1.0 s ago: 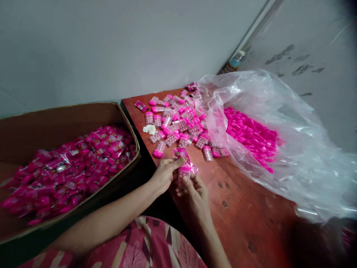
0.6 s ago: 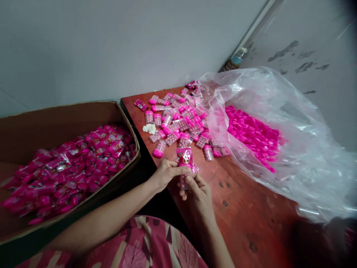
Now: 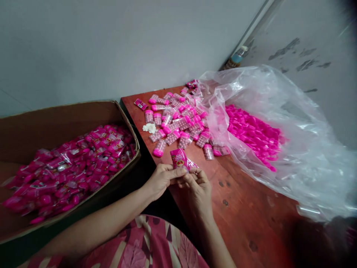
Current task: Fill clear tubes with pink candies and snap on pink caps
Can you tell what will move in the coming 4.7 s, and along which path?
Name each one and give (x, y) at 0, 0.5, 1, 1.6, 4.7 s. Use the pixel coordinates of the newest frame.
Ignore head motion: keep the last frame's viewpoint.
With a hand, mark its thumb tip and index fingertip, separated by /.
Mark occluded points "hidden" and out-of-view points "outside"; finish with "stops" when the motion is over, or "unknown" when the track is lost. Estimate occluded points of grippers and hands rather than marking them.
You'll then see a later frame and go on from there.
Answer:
clear candy tube with pink cap: (181, 171) hidden hidden (185, 177) hidden
pink printed plastic pouch: (179, 159) (189, 169) (193, 172) (190, 170) hidden
left hand: (185, 170)/(185, 174) (189, 174)/(191, 163) (191, 173)/(196, 169) (191, 171)/(189, 174) (164, 156)/(167, 147)
right hand: (186, 174)/(190, 171) (202, 175)/(201, 177) (200, 172)/(205, 166) (206, 153)/(211, 153) (206, 185)/(199, 188)

